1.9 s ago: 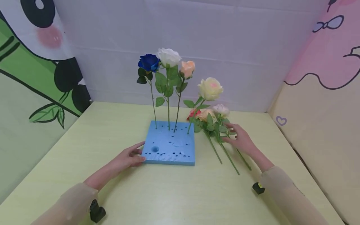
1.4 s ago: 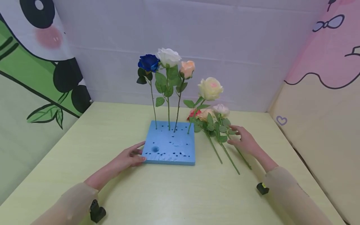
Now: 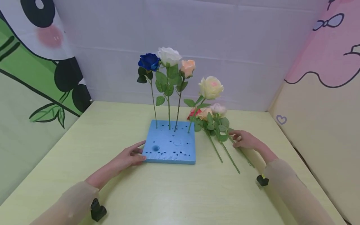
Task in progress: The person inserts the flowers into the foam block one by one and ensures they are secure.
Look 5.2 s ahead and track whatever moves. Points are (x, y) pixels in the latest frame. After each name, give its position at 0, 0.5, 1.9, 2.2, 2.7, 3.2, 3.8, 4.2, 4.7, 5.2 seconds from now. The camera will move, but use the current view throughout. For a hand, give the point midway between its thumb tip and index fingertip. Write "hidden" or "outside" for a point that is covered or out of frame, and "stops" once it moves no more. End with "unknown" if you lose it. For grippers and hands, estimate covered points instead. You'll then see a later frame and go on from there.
large pale pink rose: (227, 129) (226, 128) (250, 78) (255, 70) (250, 61) (206, 67) (173, 84) (163, 85) (159, 90) (156, 92)
right hand: (225, 139) (225, 139) (239, 105) (242, 101) (231, 100) (194, 105) (162, 107) (153, 108) (148, 111) (147, 113)

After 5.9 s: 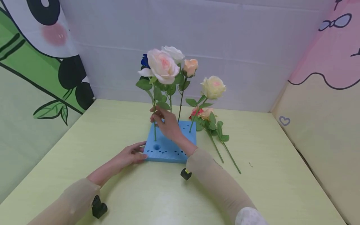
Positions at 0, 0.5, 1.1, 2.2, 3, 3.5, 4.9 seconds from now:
right hand: (147, 113) (147, 118) (149, 119) (148, 119) (146, 119) (146, 118) (178, 128)

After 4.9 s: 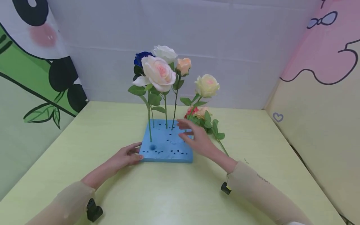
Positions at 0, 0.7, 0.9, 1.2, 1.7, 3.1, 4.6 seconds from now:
large peach rose: (215, 131) (215, 131) (215, 131) (215, 131) (215, 131) (215, 131) (222, 112)
right hand: (173, 127) (196, 130) (200, 130) (204, 128) (209, 130) (212, 140) (215, 124)

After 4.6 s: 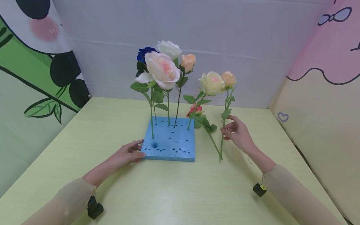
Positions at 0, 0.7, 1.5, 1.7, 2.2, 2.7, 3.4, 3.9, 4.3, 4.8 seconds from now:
large peach rose: (227, 111) (239, 89) (224, 89) (214, 93) (196, 92) (187, 94) (180, 96) (178, 96) (176, 98) (176, 99)
right hand: (218, 123) (224, 110) (213, 116) (205, 118) (188, 116) (178, 119) (170, 120) (168, 120) stops

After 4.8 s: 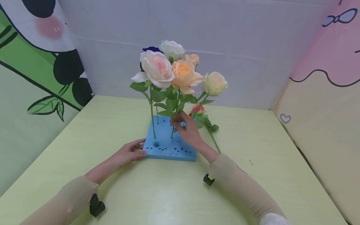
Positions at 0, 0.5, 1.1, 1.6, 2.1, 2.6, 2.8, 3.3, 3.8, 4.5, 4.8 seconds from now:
right hand: (168, 121) (169, 122) (169, 123) (169, 123) (168, 124) (168, 125) (167, 125) (167, 124) (172, 123) (185, 127) (193, 129)

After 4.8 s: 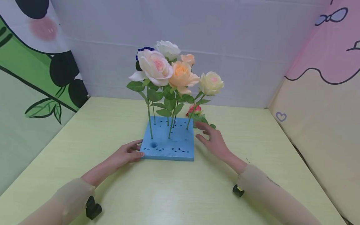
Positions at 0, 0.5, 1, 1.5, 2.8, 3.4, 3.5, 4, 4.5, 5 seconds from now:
coral red rose: (203, 121) (203, 121) (203, 121) (205, 125) (218, 115) (236, 96) (238, 96) (232, 104) (208, 106) (200, 104)
right hand: (191, 129) (201, 132) (205, 136) (205, 139) (213, 130) (219, 121) (219, 121) (209, 125) (193, 128) (187, 125)

